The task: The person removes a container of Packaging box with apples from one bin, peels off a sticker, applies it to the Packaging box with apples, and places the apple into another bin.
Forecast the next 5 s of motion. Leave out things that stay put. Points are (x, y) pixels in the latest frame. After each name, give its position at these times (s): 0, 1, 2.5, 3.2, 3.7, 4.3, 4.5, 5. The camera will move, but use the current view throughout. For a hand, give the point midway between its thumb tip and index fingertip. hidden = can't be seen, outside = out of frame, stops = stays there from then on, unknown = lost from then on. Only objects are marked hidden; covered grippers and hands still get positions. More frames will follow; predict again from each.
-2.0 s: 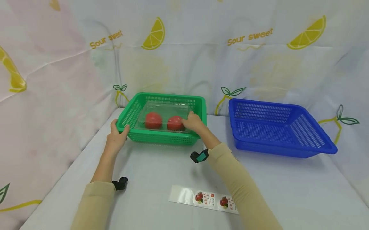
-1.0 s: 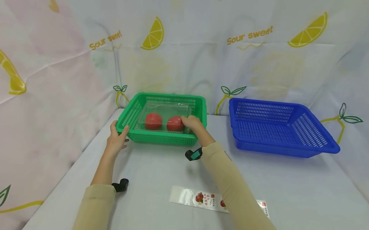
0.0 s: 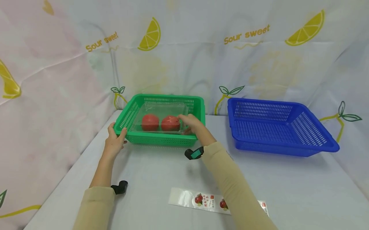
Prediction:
clear plastic box with two apples: (161, 118) (161, 112) (164, 114) (175, 117) (183, 121) (194, 134) (197, 137) (211, 147)
right hand: (178, 118) (178, 114) (186, 111) (199, 114) (210, 119) (222, 133) (225, 139) (240, 150)

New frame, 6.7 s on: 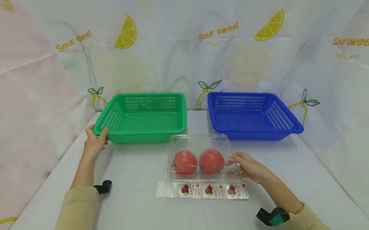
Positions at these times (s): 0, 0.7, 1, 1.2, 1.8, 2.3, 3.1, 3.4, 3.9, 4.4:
left hand: (95, 126) (95, 127) (95, 127) (95, 127) (95, 127) (95, 127) (109, 141) (129, 153) (157, 172) (163, 180)
right hand: (227, 157) (228, 160) (228, 159) (231, 159) (234, 159) (234, 155) (216, 162) (212, 166) (200, 176) (188, 198)

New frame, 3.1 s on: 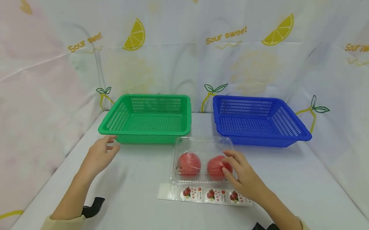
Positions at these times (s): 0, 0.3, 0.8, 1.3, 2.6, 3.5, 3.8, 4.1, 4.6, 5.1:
left hand: (114, 140) (133, 153) (159, 173) (165, 181) (166, 200) (171, 209) (175, 205) (177, 202) (177, 190) (176, 187)
right hand: (219, 166) (214, 169) (202, 179) (188, 201) (184, 211) (184, 218) (183, 208) (182, 204) (185, 199) (185, 200)

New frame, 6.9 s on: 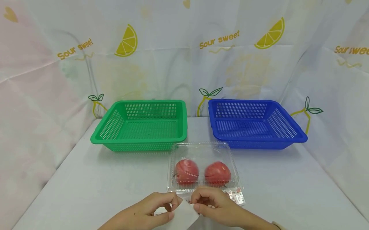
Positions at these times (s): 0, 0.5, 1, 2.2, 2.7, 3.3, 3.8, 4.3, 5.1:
apple label sticker: (193, 205) (193, 207) (195, 203) (206, 188) stops
left hand: (171, 214) (168, 215) (164, 212) (157, 205) (156, 204) (157, 204) (158, 203) (158, 205) (155, 205)
right hand: (191, 208) (192, 206) (195, 201) (211, 183) stops

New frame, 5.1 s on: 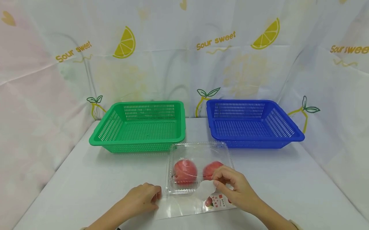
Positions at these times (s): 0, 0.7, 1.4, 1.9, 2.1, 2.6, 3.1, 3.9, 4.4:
apple label sticker: (205, 189) (205, 190) (203, 191) (199, 188) (197, 186) (193, 181) (188, 180) (188, 179) (186, 176)
left hand: (154, 206) (153, 208) (150, 199) (157, 185) (161, 183) (173, 178) (184, 172) (191, 176) (184, 171)
right hand: (211, 184) (211, 184) (207, 185) (202, 182) (201, 181) (194, 176) (189, 175) (191, 174) (198, 172)

